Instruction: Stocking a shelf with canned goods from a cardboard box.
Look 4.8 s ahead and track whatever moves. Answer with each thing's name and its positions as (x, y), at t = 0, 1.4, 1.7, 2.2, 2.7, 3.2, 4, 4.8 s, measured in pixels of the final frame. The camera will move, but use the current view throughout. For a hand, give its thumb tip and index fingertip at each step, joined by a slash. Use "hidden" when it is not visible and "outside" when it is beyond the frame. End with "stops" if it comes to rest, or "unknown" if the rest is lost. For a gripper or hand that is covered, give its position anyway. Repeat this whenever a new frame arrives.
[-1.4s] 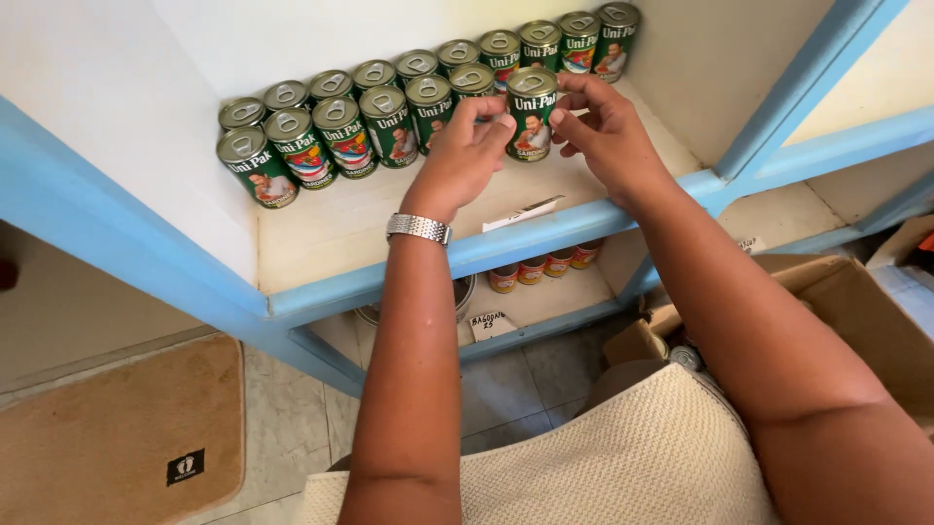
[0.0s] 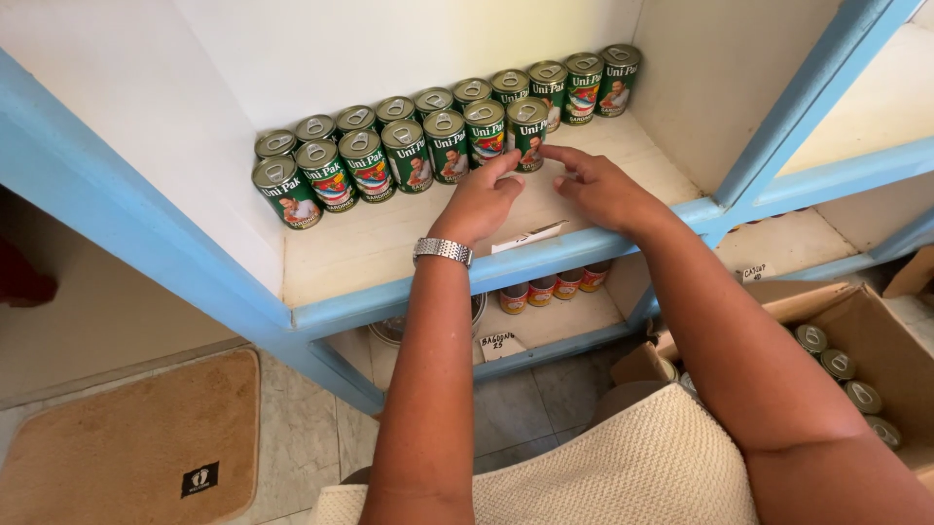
green Uni-Pak sardine can: hidden hidden hidden (753, 352) (722, 350) (723, 338) (715, 333) (740, 288)
left hand: (522, 179)/(518, 151) (496, 100)/(499, 86) (682, 165)/(682, 158) (704, 358)/(727, 341) (682, 369)/(703, 355) (683, 357)/(704, 325) (686, 357)/(696, 320) (725, 316)/(721, 268)
right hand: (555, 184)/(537, 149) (661, 216)/(679, 187) (745, 283)/(751, 259) (737, 357)/(750, 324) (711, 365)/(732, 331) (724, 350)/(741, 320) (731, 339)/(737, 314) (767, 290)/(782, 259)

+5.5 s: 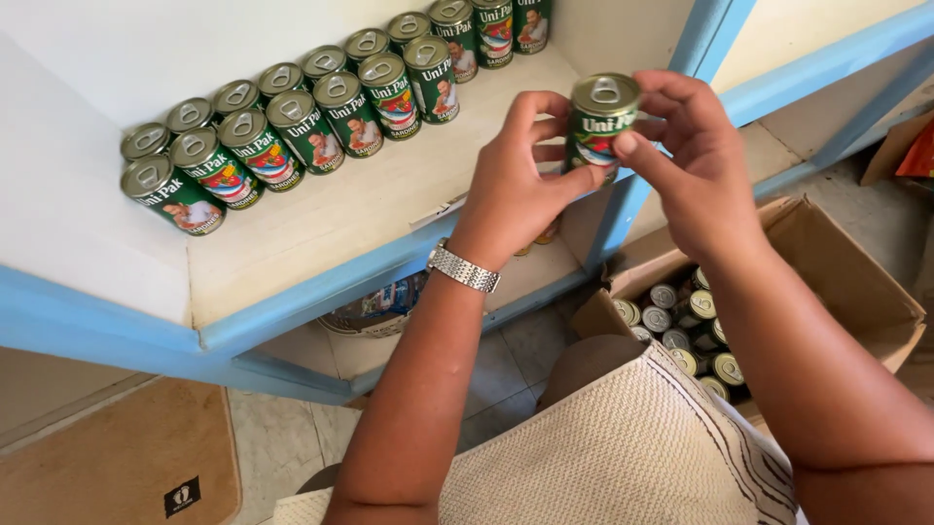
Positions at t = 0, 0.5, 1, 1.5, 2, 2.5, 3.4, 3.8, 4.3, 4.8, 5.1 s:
green Uni-Pak sardine can: (600, 127) (503, 78) (487, 102) (493, 97) (495, 81) (484, 70) (478, 65) stops
left hand: (608, 170)/(570, 110) (470, 85)/(469, 72) (447, 79)/(466, 94) (452, 88)/(468, 95) (461, 92)/(480, 92) (455, 81)/(477, 96) (452, 79)/(471, 89) (421, 62)/(464, 77) (722, 239)/(735, 229) (654, 305)/(662, 286) (662, 309)/(668, 289)
right hand: (620, 143)/(639, 81) (528, 74)/(528, 16) (504, 105)/(510, 74) (511, 114)/(532, 101) (506, 132)/(503, 111) (505, 131)/(495, 90) (502, 140)/(484, 84) (541, 100)/(536, 66) (702, 265)/(683, 249) (631, 354)/(634, 315) (631, 349)/(634, 308)

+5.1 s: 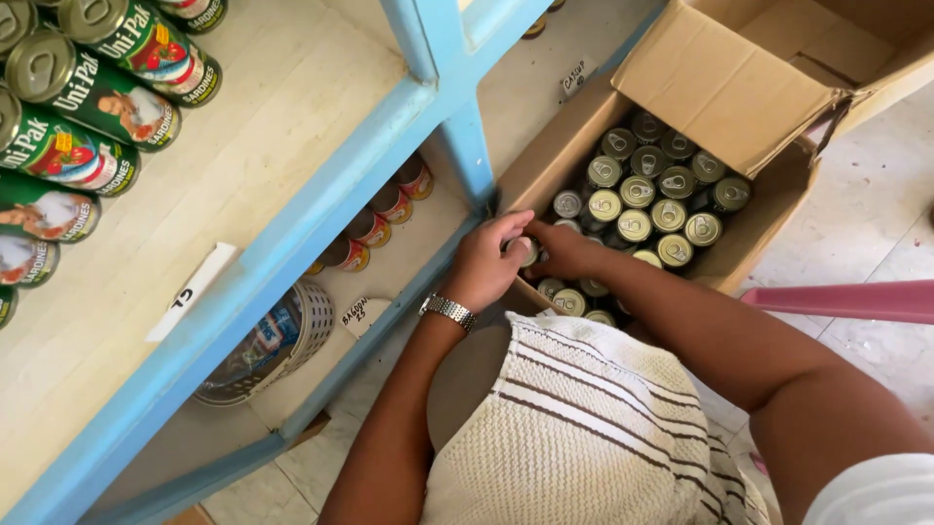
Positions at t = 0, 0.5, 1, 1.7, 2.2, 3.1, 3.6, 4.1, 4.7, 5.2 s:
red Uni-Pak sardine can: (524, 254) (527, 249) (537, 259) (514, 213) (282, 113) (207, 45) outside outside outside outside
left hand: (526, 242)/(529, 214) (516, 243)/(525, 217) (524, 246)/(519, 220) (484, 208)/(484, 176) (219, 130)/(171, 75) (212, 91)/(118, 37) (199, 34)/(165, 14) outside (170, 3)/(159, 7) (193, 35)/(128, 9)
right hand: (527, 278)/(519, 231) (526, 261)/(517, 232) (530, 230)/(519, 235) (531, 242)/(512, 167) (294, 194)/(267, 43) (210, 91)/outside (214, 26)/outside outside outside (197, 33)/outside

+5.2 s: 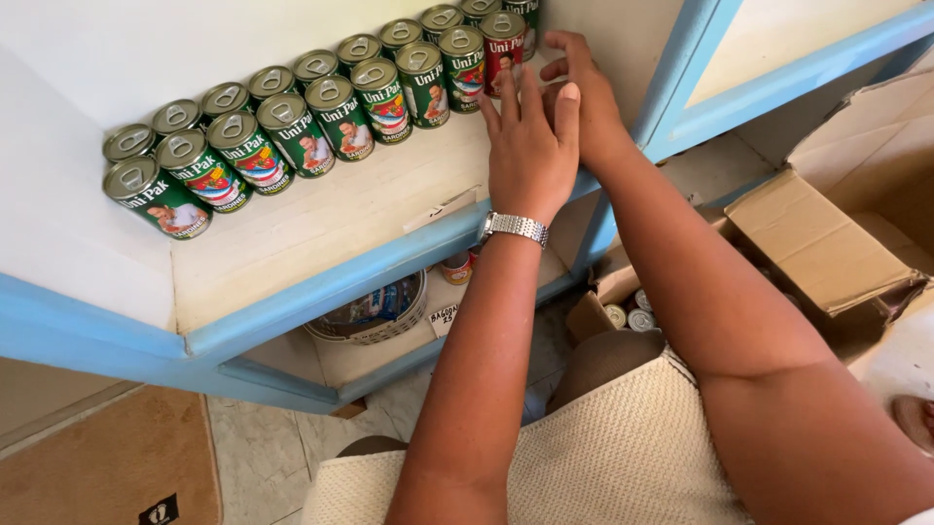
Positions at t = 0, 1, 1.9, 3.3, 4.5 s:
green Uni-Pak sardine can: hidden hidden (675, 300) (688, 132) (563, 95)
left hand: (575, 93)/(525, 65) (675, 314)/(689, 285) (660, 312)/(657, 275) (666, 167)/(644, 109) (582, 132)/(538, 89)
right hand: (536, 91)/(555, 36) (708, 316)/(716, 285) (679, 319)/(680, 280) (709, 150)/(716, 95) (581, 141)/(605, 58)

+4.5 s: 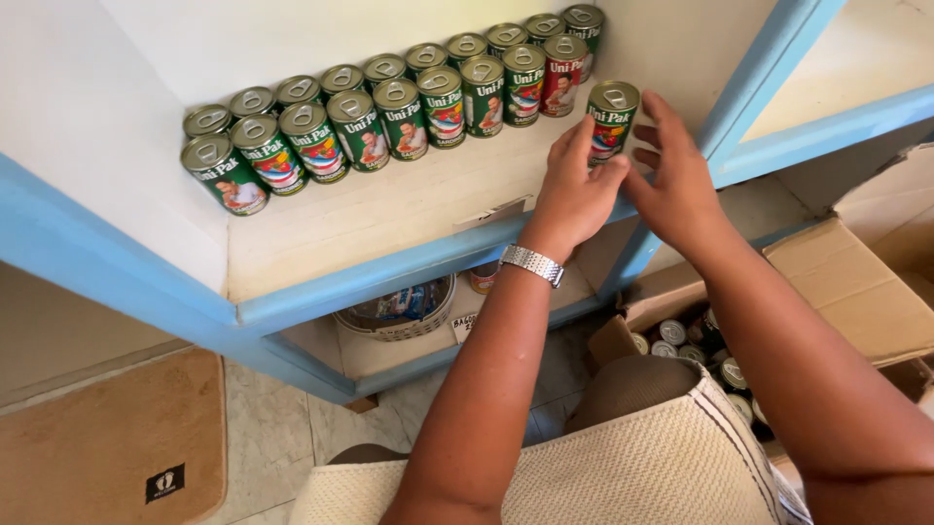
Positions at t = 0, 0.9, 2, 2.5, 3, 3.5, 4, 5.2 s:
green Uni-Pak sardine can: (609, 122) (611, 85) (606, 69) (603, 68) (602, 72) (603, 71) (601, 76) (594, 77)
left hand: (623, 158)/(585, 115) (607, 126)/(594, 105) (611, 119)/(592, 105) (600, 122)/(587, 108) (602, 124)/(577, 110) (603, 121)/(576, 107) (596, 148)/(568, 103) (589, 159)/(561, 102)
right hand: (621, 166)/(651, 93) (598, 169)/(590, 148) (592, 156)/(587, 117) (592, 159)/(587, 118) (594, 164)/(595, 119) (593, 152)/(599, 127) (608, 119)/(616, 39) (609, 131)/(613, 46)

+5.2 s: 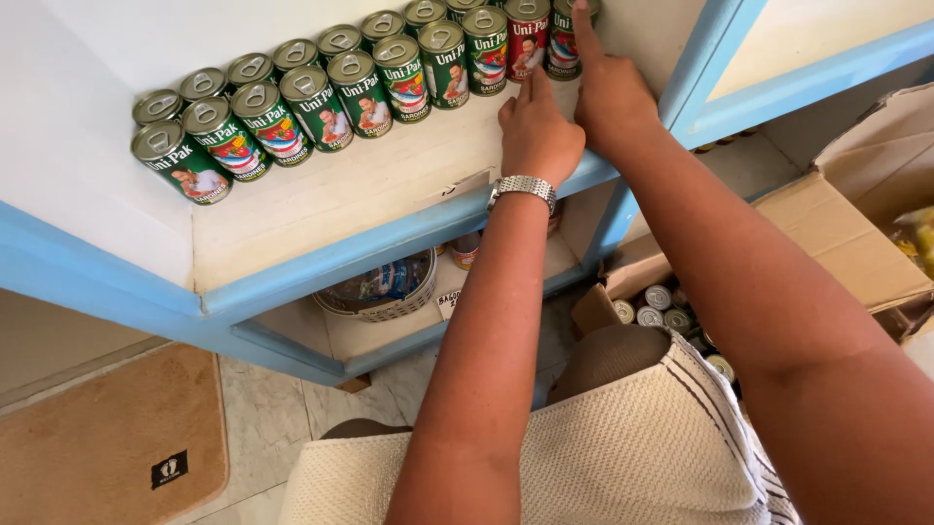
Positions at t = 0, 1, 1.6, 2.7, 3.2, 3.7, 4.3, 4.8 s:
green Uni-Pak sardine can: (568, 35) hidden hidden hidden hidden (599, 48) stops
green Uni-Pak sardine can: hidden hidden hidden (679, 303) (669, 302) (678, 274) (663, 146) (596, 112)
left hand: (566, 124)/(534, 65) (609, 190)/(638, 148) (608, 333)/(621, 320) (647, 324)/(649, 280) (646, 323)/(649, 282) (664, 314)/(676, 253) (659, 186)/(650, 115) (583, 155)/(565, 90)
right hand: (586, 93)/(587, 0) (621, 220)/(611, 194) (707, 346)/(691, 311) (711, 325)/(695, 277) (686, 328)/(693, 276) (701, 294)/(718, 244) (676, 176)/(722, 139) (615, 119)/(617, 82)

